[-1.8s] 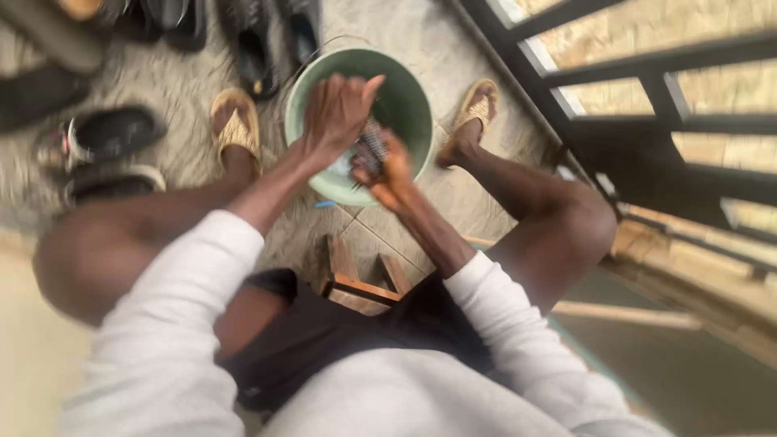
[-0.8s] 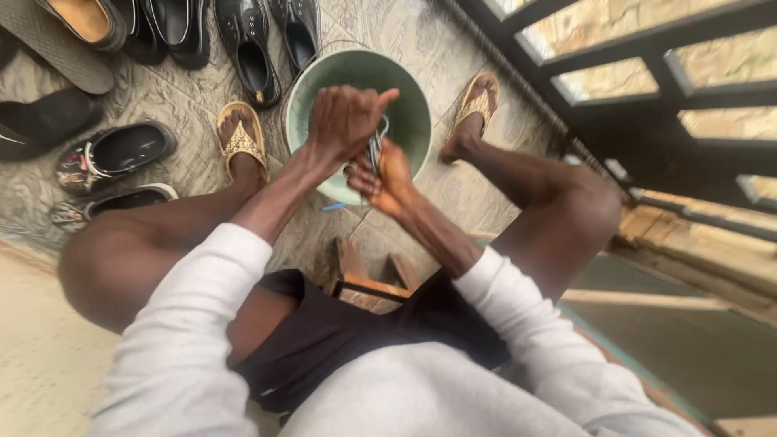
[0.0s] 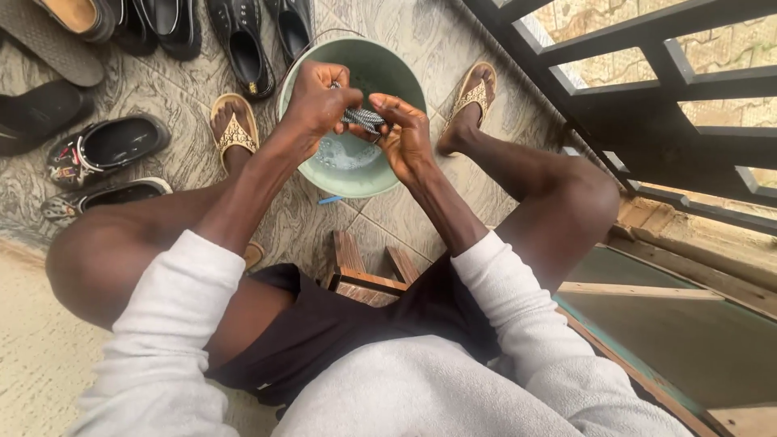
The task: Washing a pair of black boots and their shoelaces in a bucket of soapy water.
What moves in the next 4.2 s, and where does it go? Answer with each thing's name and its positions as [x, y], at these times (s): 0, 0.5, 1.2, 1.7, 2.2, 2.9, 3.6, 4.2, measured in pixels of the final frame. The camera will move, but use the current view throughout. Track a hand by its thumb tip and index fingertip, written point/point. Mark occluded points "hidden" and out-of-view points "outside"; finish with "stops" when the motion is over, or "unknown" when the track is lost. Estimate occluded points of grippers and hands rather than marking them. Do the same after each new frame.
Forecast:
black-and-white patterned shoelaces: [362, 118] [378, 128] [383, 135] [377, 111] [364, 111] [366, 125] [377, 123] [372, 146]
left hand: [359, 94]/[336, 102] [375, 101]/[368, 135] [405, 80]/[374, 106] [377, 66]/[345, 58] [356, 93]/[367, 97] [364, 90]/[357, 87] [366, 104]/[377, 126] [392, 119]/[380, 133]
right hand: [382, 102]/[375, 101] [388, 97]/[367, 109] [385, 121]/[373, 127] [389, 96]/[387, 119] [373, 137]/[362, 126] [377, 125]/[361, 132] [392, 116]/[371, 121] [386, 98]/[361, 101]

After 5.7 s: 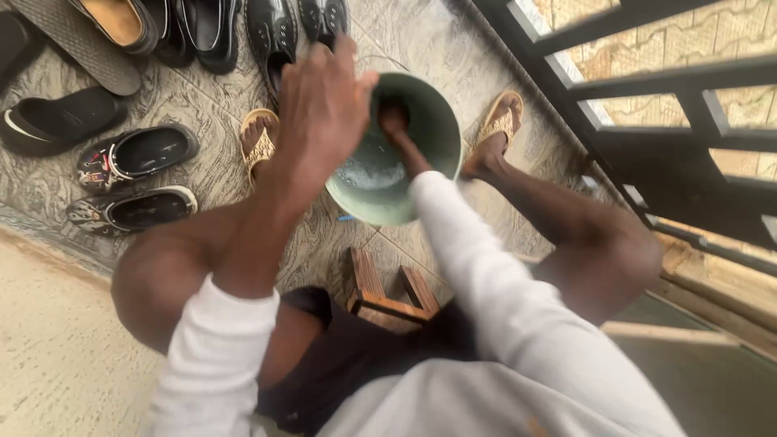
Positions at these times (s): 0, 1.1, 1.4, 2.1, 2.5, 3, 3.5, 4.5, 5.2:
black-and-white patterned shoelaces: hidden [393, 153] [386, 152] [397, 159] [402, 162] [401, 155] [399, 148] [415, 151] hidden
left hand: [376, 80]/[350, 51] [403, 120]/[382, 146] [401, 121]/[408, 146] [435, 141]/[412, 152] [420, 127]/[411, 138] [423, 127]/[428, 120] [401, 100]/[392, 129] [418, 121]/[407, 115] [404, 151]/[392, 115]
right hand: [404, 143]/[404, 148] [410, 141]/[392, 161] [394, 146]/[389, 160] [415, 132]/[394, 137] [408, 135]/[400, 150] [414, 144]/[406, 159] [420, 127]/[397, 130] [428, 130]/[399, 118] [410, 150]/[393, 130]

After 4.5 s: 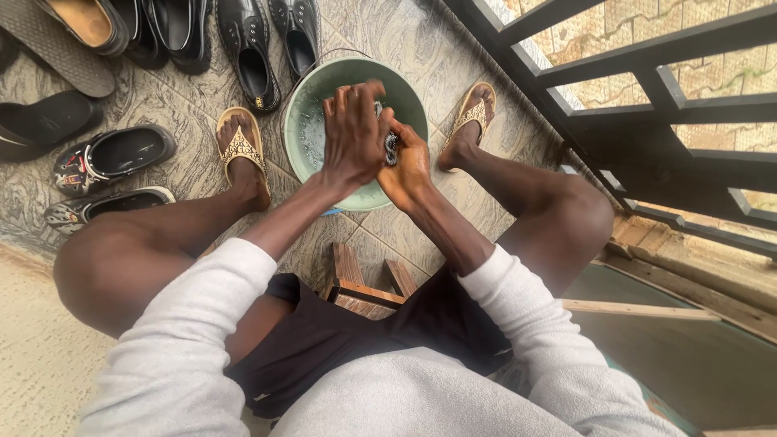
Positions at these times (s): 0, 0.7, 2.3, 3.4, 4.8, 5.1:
black-and-white patterned shoelaces: [388, 141] hidden hidden hidden [359, 140] [356, 134]
left hand: [388, 108]/[378, 105] [381, 146]/[369, 112] [359, 135]/[347, 104] [391, 151]/[372, 122] [371, 110]/[386, 119] [370, 110]/[361, 130]
right hand: [402, 122]/[373, 112] [388, 145]/[371, 127] [359, 114]/[359, 121] [386, 161]/[370, 129] [380, 133]/[376, 127] [392, 138]/[376, 120]

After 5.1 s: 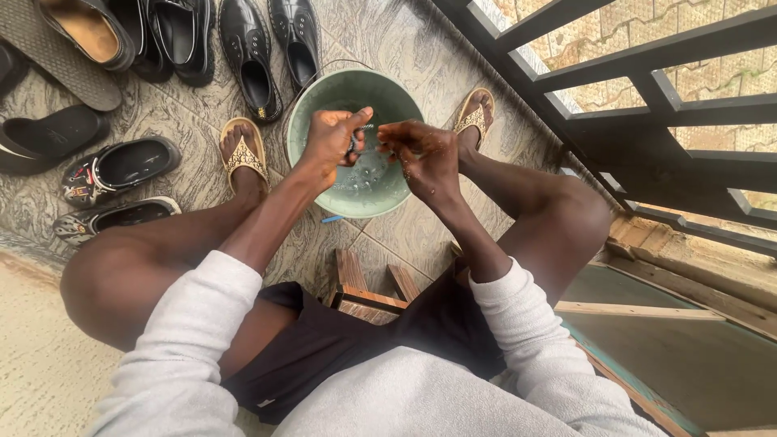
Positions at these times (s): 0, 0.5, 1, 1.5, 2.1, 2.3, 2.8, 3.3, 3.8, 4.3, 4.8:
black-and-white patterned shoelaces: [356, 140] [361, 141] [366, 143] [371, 144] [383, 136] [380, 125] [377, 117] [372, 150] [371, 156] [367, 150] [360, 153]
left hand: [369, 115]/[361, 136] [393, 128]/[393, 135] [392, 135]/[380, 128] [366, 120]/[372, 149] [390, 176]/[377, 179] [386, 188]/[382, 187] [392, 183]/[376, 183] [332, 116]/[357, 118] [351, 124]/[371, 119] [363, 151]/[366, 124] [362, 154]/[365, 127]
right hand: [391, 142]/[376, 125] [392, 124]/[359, 130] [399, 132]/[387, 123] [375, 116]/[376, 141] [379, 94]/[377, 136] [373, 88]/[385, 120] [377, 73]/[385, 106] [409, 98]/[360, 131] [376, 127]/[381, 78] [398, 130]/[360, 122] [383, 133]/[361, 109]

